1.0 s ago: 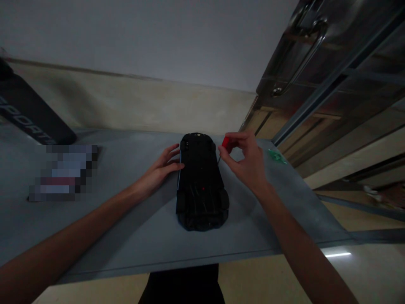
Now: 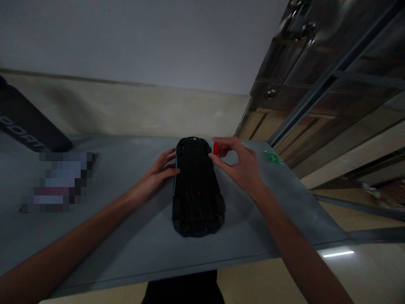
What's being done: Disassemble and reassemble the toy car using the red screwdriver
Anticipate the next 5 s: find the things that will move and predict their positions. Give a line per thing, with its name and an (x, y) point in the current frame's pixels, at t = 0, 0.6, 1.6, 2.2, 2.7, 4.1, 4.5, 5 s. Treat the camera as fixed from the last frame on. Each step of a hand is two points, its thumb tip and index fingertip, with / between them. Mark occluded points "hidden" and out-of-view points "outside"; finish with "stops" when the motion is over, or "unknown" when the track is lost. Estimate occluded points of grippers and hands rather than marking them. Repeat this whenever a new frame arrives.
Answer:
red screwdriver: (216, 149) (218, 149) (225, 151) stops
right hand: (210, 155)/(210, 143) (211, 154)/(210, 144) (214, 153)/(208, 143) (217, 150)/(207, 144) (215, 152)/(204, 144) (216, 150)/(208, 142) (217, 152)/(208, 142) (217, 154)/(206, 144)

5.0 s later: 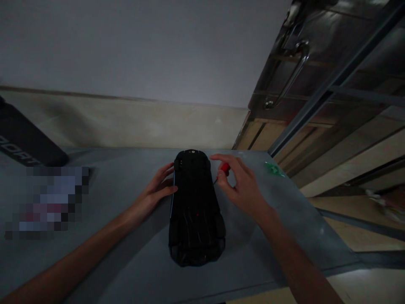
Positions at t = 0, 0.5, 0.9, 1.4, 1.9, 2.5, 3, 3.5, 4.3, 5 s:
red screwdriver: (223, 169) (226, 170) (228, 166) (227, 169) (229, 169) (225, 171) (226, 170) (228, 170) (227, 170) (200, 172)
right hand: (217, 171)/(206, 161) (216, 168)/(209, 161) (218, 165)/(212, 158) (214, 167)/(210, 159) (216, 167)/(212, 161) (217, 172)/(208, 163) (215, 171)/(207, 161) (217, 166)/(210, 163) (217, 170)/(209, 163) (190, 169)/(193, 172)

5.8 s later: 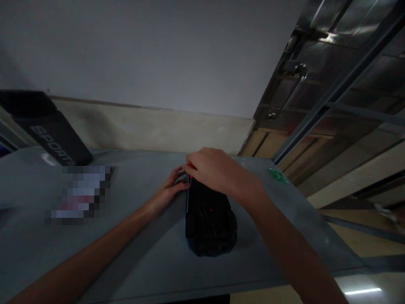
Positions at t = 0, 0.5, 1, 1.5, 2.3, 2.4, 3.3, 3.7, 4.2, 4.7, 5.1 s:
right hand: (186, 165)/(191, 172) (185, 172)/(183, 174) (183, 172)/(183, 174) (183, 169)/(183, 173) (185, 172)/(181, 173) (184, 171)/(181, 171) (182, 170)/(180, 170) (182, 169)/(179, 169) (183, 170)/(180, 171) stops

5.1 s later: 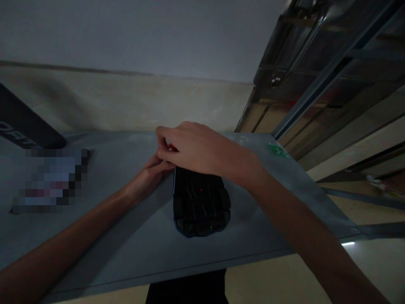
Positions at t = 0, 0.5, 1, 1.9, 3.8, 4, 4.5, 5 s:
red screwdriver: (172, 149) (173, 148) (175, 146) (214, 148) hidden hidden hidden hidden
left hand: (179, 162)/(181, 150) (179, 162)/(181, 149) (180, 163)/(180, 149) (174, 157)/(175, 142) (165, 161)/(170, 153) (164, 160)/(170, 153) (166, 154)/(169, 145) (175, 158)/(178, 144)
right hand: (163, 146)/(163, 151) (167, 148)/(163, 149) (176, 150)/(167, 155) (214, 153)/(207, 153) unknown

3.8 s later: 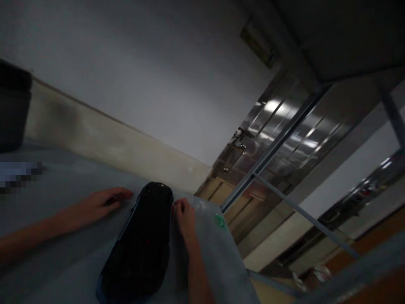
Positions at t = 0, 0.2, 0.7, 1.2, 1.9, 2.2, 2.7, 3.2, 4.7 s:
black toy car chassis: (143, 241) (143, 241) (143, 241) (143, 241) (143, 241) (143, 241) (143, 241) (143, 241) (149, 231)
left hand: (124, 206)/(132, 199) (123, 205)/(132, 199) (130, 199)/(137, 191) (138, 206)/(146, 193) (139, 210)/(146, 195) (139, 210)/(147, 195) (140, 210)/(146, 195) (140, 209)/(146, 195) (137, 206)/(143, 189)

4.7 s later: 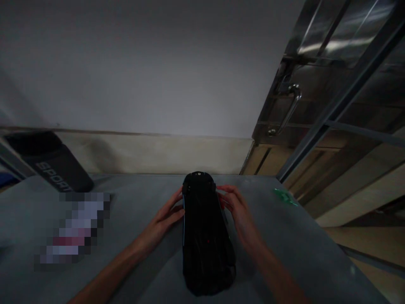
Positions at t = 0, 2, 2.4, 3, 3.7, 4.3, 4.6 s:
black toy car chassis: (206, 231) (209, 237) (210, 240) (210, 240) (205, 239) (228, 230) (248, 224)
left hand: (185, 209)/(185, 188) (191, 212)/(185, 205) (193, 215)/(192, 205) (194, 218)/(194, 204) (193, 217)/(193, 204) (193, 212)/(190, 203) (189, 208)/(188, 201)
right hand: (222, 193)/(220, 191) (207, 172)/(199, 172) (211, 170)/(202, 171) (210, 177)/(205, 174) (192, 233)/(194, 193) (222, 203)/(225, 192) (244, 215)/(251, 207)

